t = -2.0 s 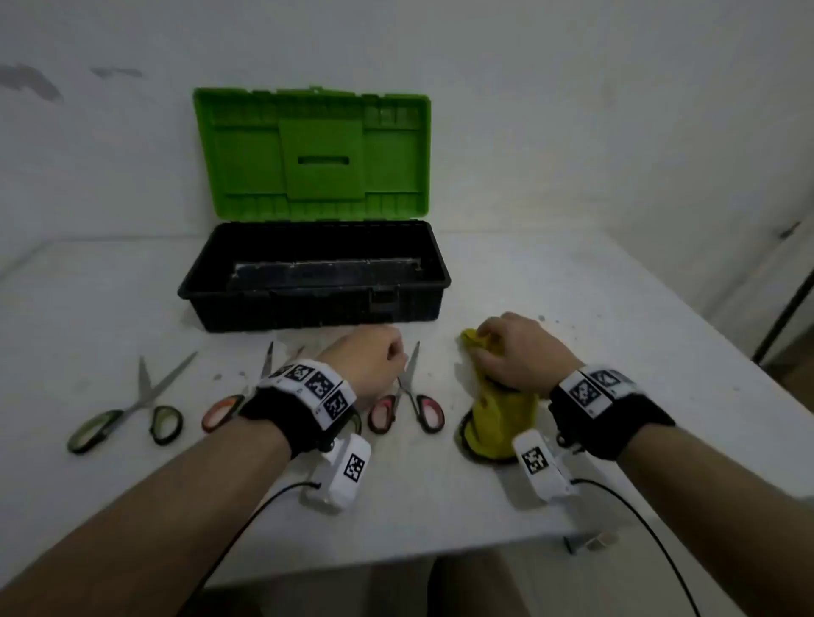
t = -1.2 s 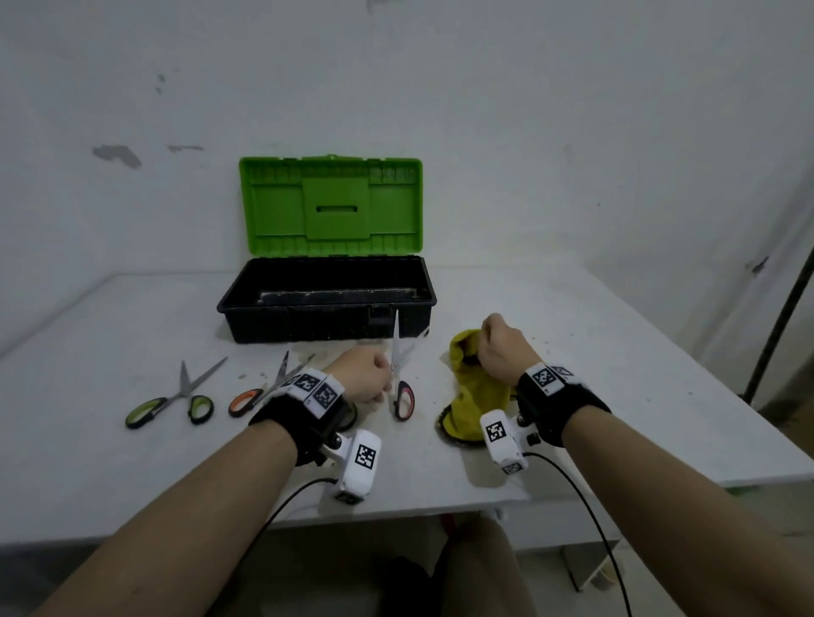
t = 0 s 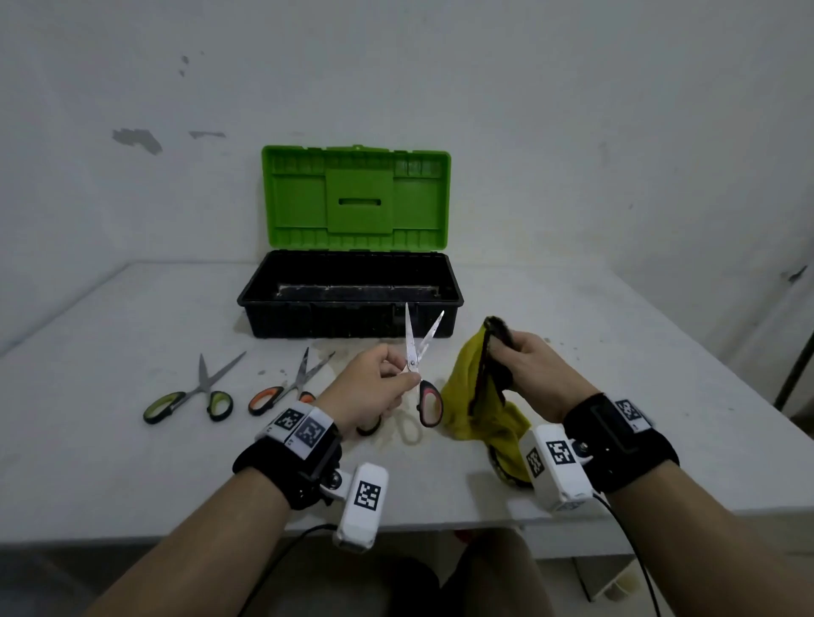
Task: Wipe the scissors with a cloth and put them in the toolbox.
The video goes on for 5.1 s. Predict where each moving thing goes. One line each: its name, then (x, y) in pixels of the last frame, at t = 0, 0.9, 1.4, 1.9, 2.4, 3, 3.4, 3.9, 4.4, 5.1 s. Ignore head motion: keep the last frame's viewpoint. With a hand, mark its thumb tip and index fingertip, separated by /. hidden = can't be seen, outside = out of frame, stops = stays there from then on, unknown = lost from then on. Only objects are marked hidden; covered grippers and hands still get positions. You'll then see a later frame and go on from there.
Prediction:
red-handled scissors: (413, 371) (424, 384) (427, 378) (425, 371) (442, 369) (435, 375) (440, 379) (443, 377) (442, 378) (435, 365)
yellow cloth: (483, 401) (494, 405) (501, 416) (498, 412) (489, 422) (499, 409) (490, 412) (479, 420) (486, 422) (500, 415)
left hand: (416, 375)/(403, 372) (430, 384)/(410, 381) (435, 381)/(417, 378) (431, 374)/(416, 374) (449, 371)/(432, 377) (438, 372)/(424, 378) (443, 379)/(426, 382) (446, 377)/(432, 381) (447, 378)/(433, 381) (427, 367)/(428, 362)
right hand: (482, 339)/(473, 356) (494, 342)/(489, 335) (492, 361)/(483, 358) (478, 344)/(468, 340) (449, 368)/(450, 358) (485, 336)/(483, 333) (469, 343)/(468, 340) (453, 359)/(453, 357) (457, 357)/(458, 361) (473, 345)/(475, 348)

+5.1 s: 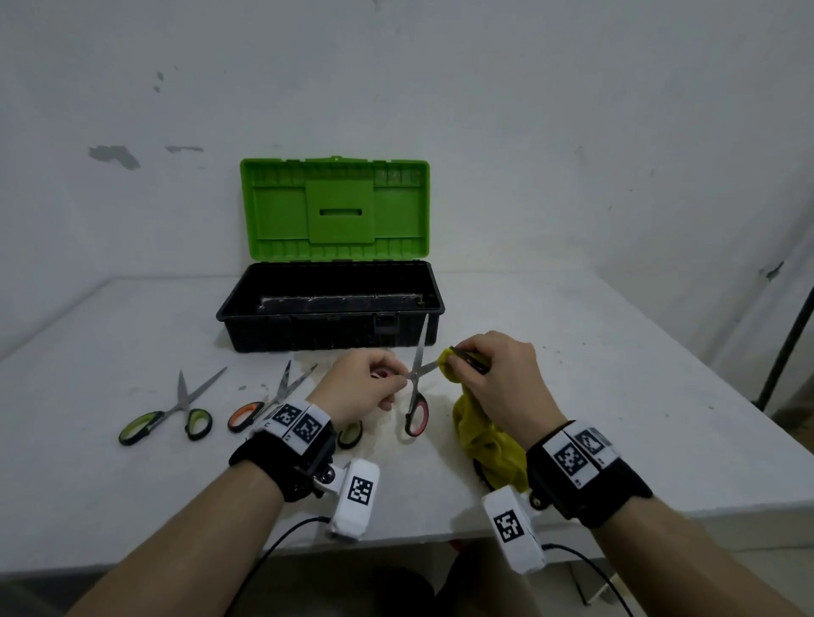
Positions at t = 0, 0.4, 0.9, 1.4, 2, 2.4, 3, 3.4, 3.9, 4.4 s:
red-handled scissors: (415, 375) (416, 359) (413, 351) (396, 361) (414, 379) (398, 374) (403, 369) (404, 378) (404, 377) (404, 386)
yellow cloth: (478, 424) (467, 426) (467, 428) (474, 429) (477, 418) (450, 434) (450, 431) (483, 407) (465, 420) (455, 436)
left hand: (406, 377)/(407, 372) (408, 351)/(408, 351) (413, 357)/(409, 347) (399, 362)/(399, 360) (415, 371)/(419, 378) (410, 370)/(416, 375) (413, 364)/(418, 372) (407, 369)/(412, 376) (412, 372)/(417, 377) (383, 350)/(403, 369)
right hand: (449, 355)/(453, 357) (431, 360)/(434, 359) (431, 355)/(433, 353) (445, 357)/(445, 359) (464, 341)/(461, 339) (420, 376)/(417, 369) (423, 373)/(421, 368) (472, 325)/(471, 326) (450, 340)/(448, 344) (431, 369)/(427, 372)

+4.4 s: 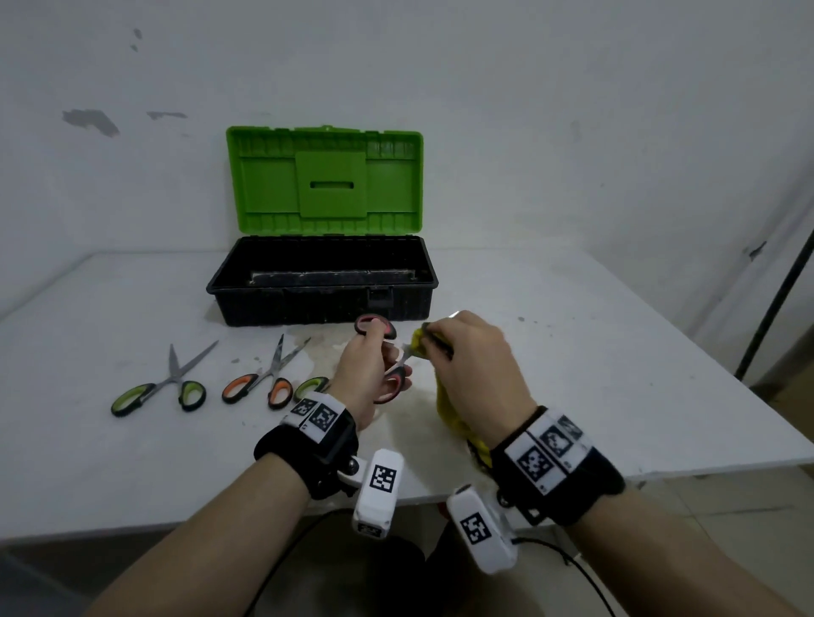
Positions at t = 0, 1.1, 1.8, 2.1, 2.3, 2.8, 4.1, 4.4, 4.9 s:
yellow cloth: (449, 402) (449, 418) (452, 408) (453, 410) (454, 408) (444, 431) (475, 400) (487, 395) (487, 405)
left hand: (378, 321)/(398, 339) (382, 326)/(399, 351) (392, 324)/(408, 350) (394, 324)/(411, 344) (395, 324)/(412, 346) (392, 329)/(406, 347) (410, 343)/(406, 342) (409, 349)/(412, 350) (414, 360)/(403, 342)
right hand: (426, 338)/(422, 341) (419, 367)/(413, 366) (433, 344)/(434, 352) (425, 353)/(425, 358) (434, 344)/(432, 349) (408, 386)/(403, 381) (458, 316)/(456, 316) (478, 307)/(475, 305) (473, 325)/(471, 323)

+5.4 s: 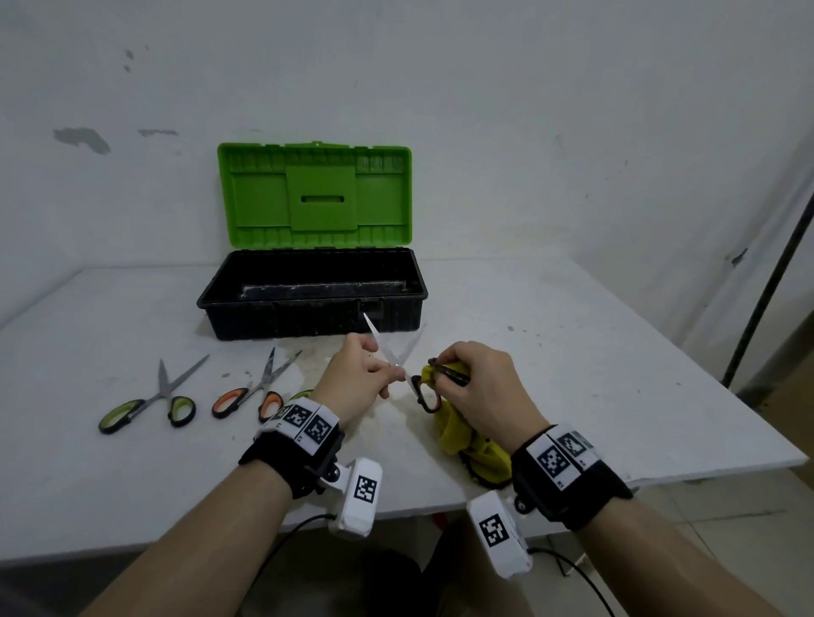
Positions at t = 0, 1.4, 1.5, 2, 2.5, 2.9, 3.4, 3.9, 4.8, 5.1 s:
red-handled scissors: (398, 365) (412, 386) (409, 383) (412, 382) (414, 383) (411, 378) (414, 384) (412, 377) (409, 397) (408, 400)
yellow cloth: (464, 430) (472, 411) (479, 411) (467, 419) (462, 423) (453, 436) (481, 413) (484, 412) (471, 409) (455, 433)
left hand: (403, 362)/(381, 349) (410, 380)/(401, 388) (408, 378)/(400, 385) (411, 377)/(407, 384) (413, 377)/(403, 384) (406, 373)/(406, 380) (413, 379)/(407, 385) (408, 382)/(402, 375) (409, 393)/(407, 392) (412, 391)/(413, 387)
right hand: (434, 373)/(435, 369) (466, 338)/(463, 335) (477, 332)/(475, 329) (458, 343)/(456, 348) (449, 351)/(445, 353) (419, 379)/(416, 374) (480, 333)/(477, 332) (474, 330)/(472, 327) (451, 335)/(446, 333) (415, 377)/(414, 372)

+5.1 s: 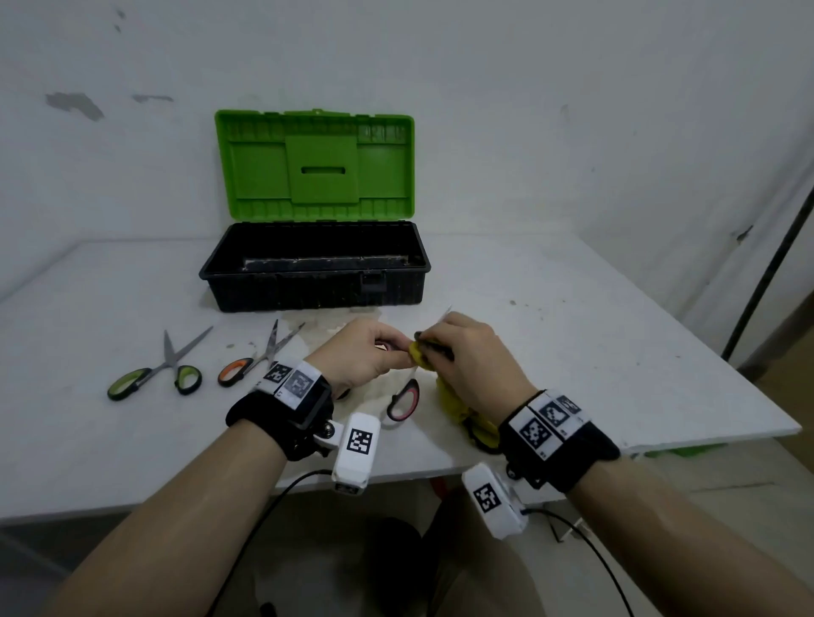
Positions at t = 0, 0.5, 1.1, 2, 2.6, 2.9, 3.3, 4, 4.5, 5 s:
red-handled scissors: (412, 369) (416, 368) (415, 367) (412, 358) (412, 353) (412, 360) (415, 364) (418, 363) (420, 353) (416, 346)
yellow cloth: (458, 401) (456, 399) (456, 399) (452, 403) (447, 409) (451, 408) (445, 407) (456, 405) (463, 418) (460, 418)
left hand: (416, 360)/(417, 357) (418, 359)/(419, 357) (417, 360)/(419, 357) (409, 346)/(413, 344) (405, 346)/(409, 348) (396, 324)/(397, 347) (397, 328)/(394, 351) (393, 329)/(397, 351) (411, 342)/(414, 359) (411, 336)/(418, 350)
right hand: (419, 346)/(418, 342) (428, 340)/(424, 336) (433, 333)/(428, 332) (426, 345)/(423, 346) (409, 379)/(402, 375) (422, 352)/(421, 353) (415, 354)/(414, 356) (410, 364)/(409, 361) (422, 355)/(422, 358) (422, 358)/(419, 360)

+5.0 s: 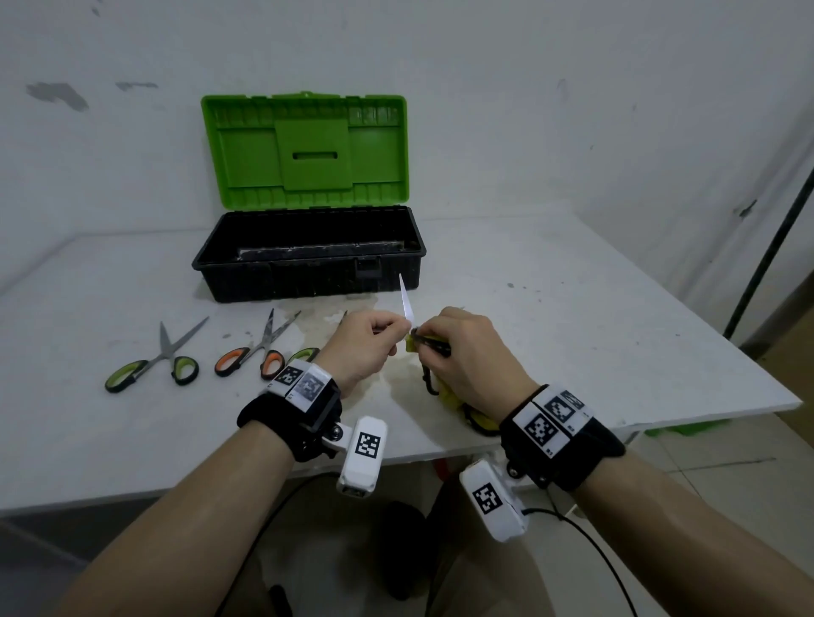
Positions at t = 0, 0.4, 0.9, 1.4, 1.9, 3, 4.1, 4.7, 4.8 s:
red-handled scissors: (411, 331) (397, 310) (400, 304) (406, 294) (398, 281) (370, 219) hidden hidden hidden
yellow cloth: (457, 401) (492, 353) (483, 349) (479, 370) (479, 370) (479, 370) (479, 370) (480, 350) (480, 347)
left hand: (406, 321)/(414, 334) (385, 294)/(395, 304) (388, 294)/(400, 307) (391, 284)/(404, 294) (388, 304)/(393, 295) (227, 214)/(222, 218) (239, 240)/(232, 231) (322, 355)/(319, 339) (318, 357)/(320, 341)
right hand: (417, 342)/(414, 344) (488, 259)/(489, 261) (469, 290)/(469, 280) (424, 301)/(424, 321) (411, 288)/(410, 302) (365, 224)/(393, 226) (404, 244)/(410, 252) (458, 321)/(481, 301) (466, 323)/(478, 310)

